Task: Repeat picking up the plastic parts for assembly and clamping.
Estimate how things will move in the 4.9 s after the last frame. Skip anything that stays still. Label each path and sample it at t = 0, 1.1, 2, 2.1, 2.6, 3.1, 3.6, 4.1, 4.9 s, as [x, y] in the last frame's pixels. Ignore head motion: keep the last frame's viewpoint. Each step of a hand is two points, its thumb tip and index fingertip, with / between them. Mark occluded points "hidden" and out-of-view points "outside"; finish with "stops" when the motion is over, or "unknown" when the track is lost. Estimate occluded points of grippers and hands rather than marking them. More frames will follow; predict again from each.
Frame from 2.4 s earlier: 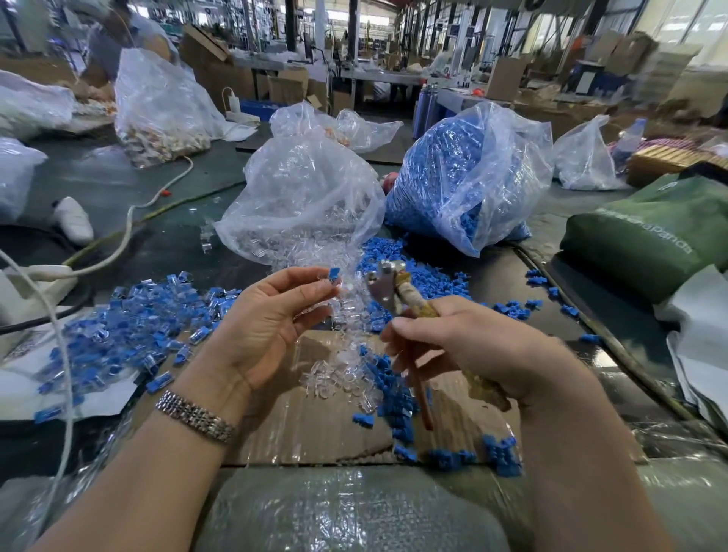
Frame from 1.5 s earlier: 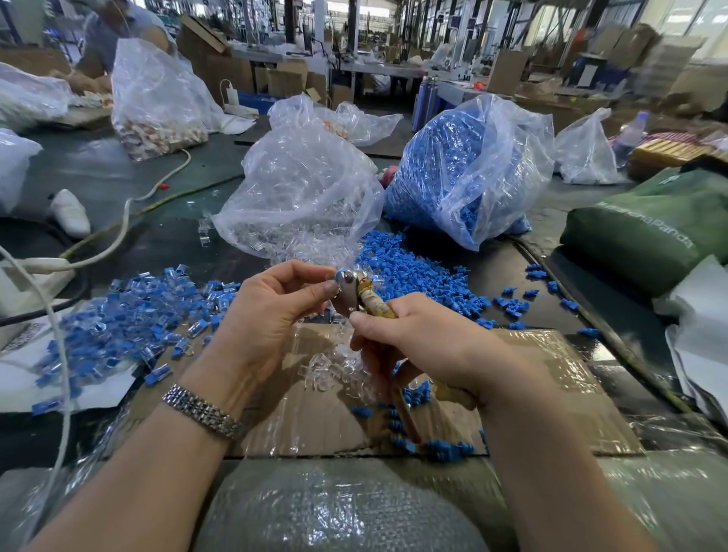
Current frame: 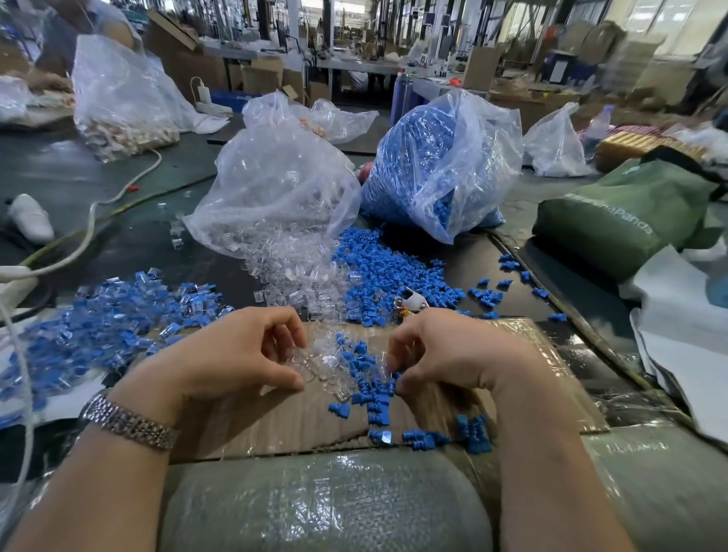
metal pliers with yellow and red handles: [412, 306] [412, 306] [412, 306] [412, 306] [412, 306] [420, 324] [390, 307] [355, 318] [355, 305]
small blue plastic insert: hidden [335, 308] [335, 312] [335, 310] [333, 306] [322, 289] [308, 269] [316, 276] [291, 264]
small clear plastic cap: hidden [328, 315] [327, 313] [326, 305] [326, 306] [314, 290] [309, 277] hidden hidden
left hand: [310, 387]/[308, 352] [322, 333]/[328, 302] [330, 330]/[332, 295] [327, 328]/[333, 307] [326, 323]/[331, 307] [313, 307]/[318, 294] [298, 284]/[307, 270] [310, 288]/[318, 273] [293, 280]/[291, 267]
right hand: [390, 388]/[390, 373] [344, 312]/[334, 302] [339, 315]/[338, 314] [339, 312]/[338, 311] [340, 307]/[337, 305] [407, 346]/[444, 340] [376, 321]/[366, 333] [347, 337]/[343, 351] [339, 306]/[346, 337]

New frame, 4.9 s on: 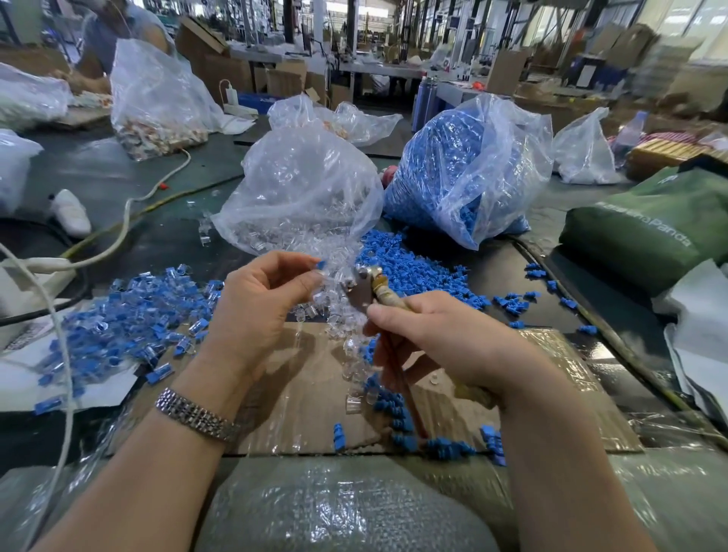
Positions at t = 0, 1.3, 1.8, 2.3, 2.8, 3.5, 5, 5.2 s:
metal pliers with yellow and red handles: [387, 310] hidden hidden hidden [532, 372] [532, 372] [389, 313] [387, 312]
small blue plastic insert: hidden hidden hidden [374, 299] [370, 304] [367, 308] [339, 267] [342, 271]
small clear plastic cap: hidden hidden [340, 310] [364, 307] [366, 304] [361, 306] [339, 275] hidden
left hand: [322, 282]/[320, 269] [342, 334]/[336, 324] [338, 318]/[328, 318] [366, 314]/[363, 301] [366, 315]/[370, 304] [360, 322]/[371, 306] [334, 284]/[340, 269] [335, 289]/[343, 275]
right hand: [368, 309]/[372, 340] [388, 353]/[393, 348] [385, 328]/[394, 322] [384, 300]/[377, 292] [376, 307]/[370, 300] [375, 307]/[372, 309] [367, 327]/[374, 346] [362, 323]/[369, 344]

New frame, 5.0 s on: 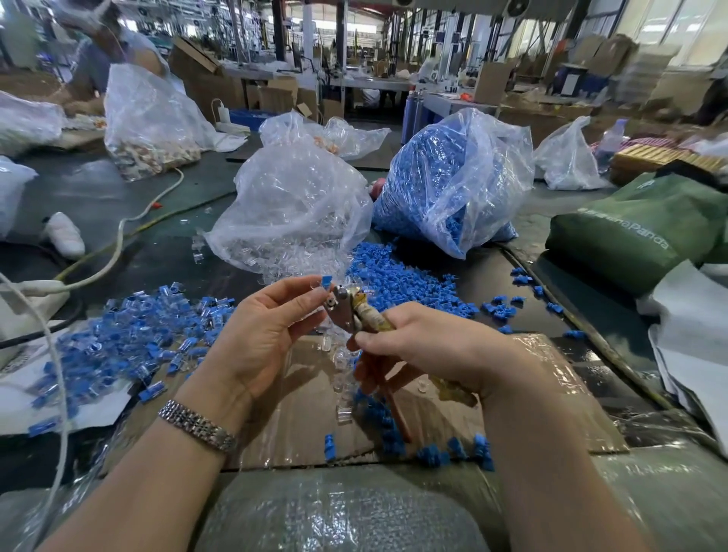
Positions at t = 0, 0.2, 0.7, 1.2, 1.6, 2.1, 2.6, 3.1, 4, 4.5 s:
metal pliers with yellow and red handles: [369, 326] [366, 325] [365, 322] [437, 316] [423, 328] [508, 369] [508, 369] [508, 369] [442, 353] [444, 315]
small blue plastic insert: hidden hidden hidden hidden hidden hidden [361, 312] [353, 321] [350, 315] [332, 293]
small clear plastic cap: hidden hidden hidden hidden hidden hidden [345, 315] [346, 318] [340, 313] [324, 295]
left hand: [321, 298]/[327, 283] [323, 303]/[330, 288] [327, 305]/[330, 289] [243, 311]/[252, 300] [337, 342]/[335, 333] [326, 338]/[324, 323] [334, 328]/[342, 315] [344, 334]/[353, 317] [339, 328]/[349, 314] [325, 309]/[328, 295]
right hand: [355, 338]/[363, 357] [349, 335]/[358, 355] [344, 327]/[362, 355] [430, 330]/[449, 341] [402, 339]/[437, 320] [367, 363]/[370, 358] [368, 311]/[361, 305] [360, 317]/[352, 313] [403, 312]/[429, 296] [443, 335]/[459, 342]

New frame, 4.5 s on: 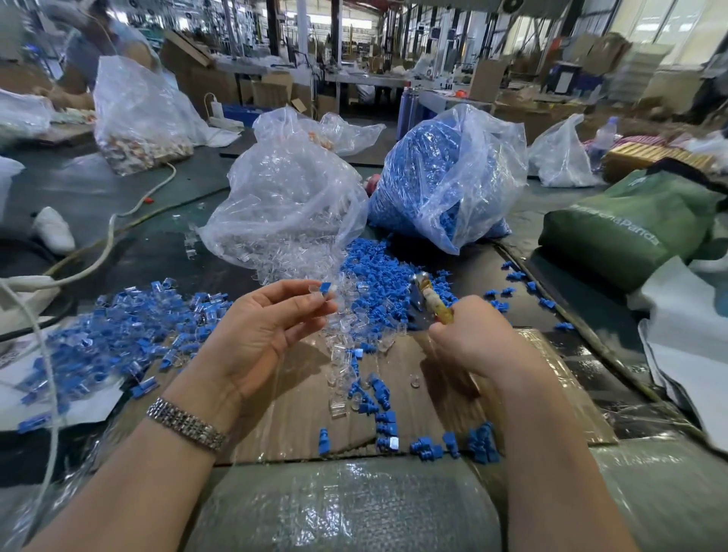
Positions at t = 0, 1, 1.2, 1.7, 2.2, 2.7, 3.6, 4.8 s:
metal pliers with yellow and red handles: [438, 310] [361, 322] [360, 320] [421, 296] [421, 325] [492, 359] stops
left hand: [318, 304]/[322, 290] [316, 296]/[322, 279] [318, 294]/[324, 279] [239, 294]/[242, 287] [338, 356]/[347, 349] [340, 361]/[337, 353] [341, 344]/[339, 330] [335, 351]/[336, 350]
right hand: [437, 330]/[453, 336] [343, 330]/[358, 360] [341, 324]/[360, 352] [405, 311]/[422, 325] [400, 333]/[436, 315] [349, 347]/[354, 345] [371, 318]/[368, 310] [372, 314]/[367, 310]

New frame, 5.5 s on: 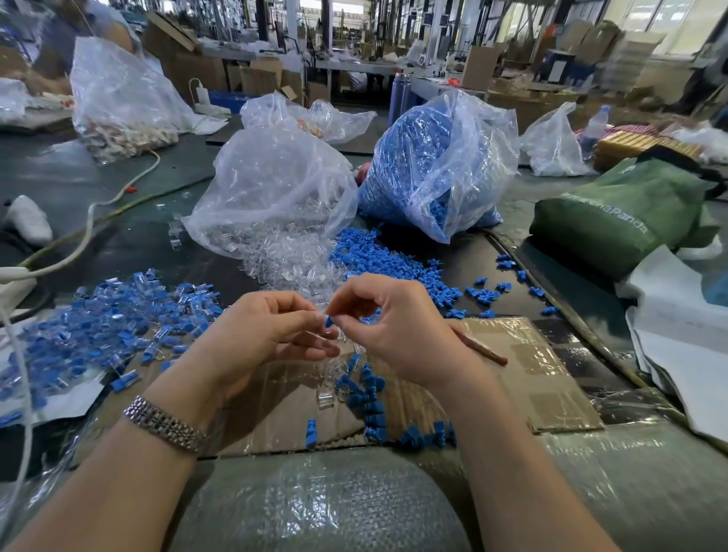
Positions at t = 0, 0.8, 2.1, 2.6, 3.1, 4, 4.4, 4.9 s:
metal pliers with yellow and red handles: [469, 344] [469, 344] [396, 293] [348, 306] [349, 307] [413, 321] [460, 344] [460, 344]
small blue plastic insert: [329, 321] [330, 307] [305, 265] [307, 269] [310, 273] hidden hidden hidden
small clear plastic cap: [322, 315] [323, 305] [305, 273] [299, 271] hidden hidden hidden hidden
left hand: [324, 321]/[323, 327] [324, 319]/[335, 303] [295, 283]/[303, 268] [303, 287]/[311, 271] [305, 286]/[314, 271] [308, 329]/[309, 323] [328, 337]/[326, 327] [326, 334]/[314, 332]
right hand: [338, 320]/[333, 316] [337, 309]/[337, 306] [381, 306]/[382, 326] [331, 320]/[345, 347] [333, 314]/[349, 346] [396, 330]/[434, 331] [346, 321]/[354, 328] [359, 328]/[356, 329]

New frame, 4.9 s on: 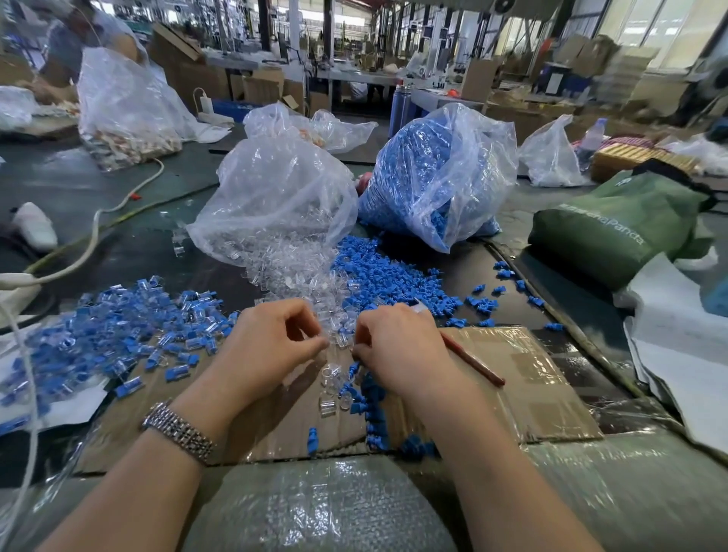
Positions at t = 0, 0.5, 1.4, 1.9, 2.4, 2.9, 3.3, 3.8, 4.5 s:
metal pliers with yellow and red handles: [455, 348] [455, 348] [455, 348] [455, 348] [421, 324] [380, 310] [349, 319] [350, 318] [417, 324]
small blue plastic insert: hidden [353, 291] [334, 305] [334, 303] [318, 286] [303, 270] [310, 279] [312, 280] hidden
small clear plastic cap: hidden [331, 304] [326, 303] [324, 302] [307, 287] [301, 277] [304, 282] hidden hidden
left hand: [329, 342]/[317, 340] [332, 326]/[327, 316] [330, 318]/[335, 304] [324, 317]/[333, 303] [308, 300]/[318, 288] [295, 285]/[305, 271] [306, 292]/[313, 279] [305, 290]/[310, 277] [320, 361]/[333, 344]
right hand: [361, 336]/[358, 337] [354, 299]/[356, 298] [341, 307]/[340, 308] [370, 293]/[387, 284] [413, 344]/[433, 352] [362, 319]/[358, 343] [331, 327]/[340, 353] [334, 326]/[341, 354] [402, 338]/[438, 339]

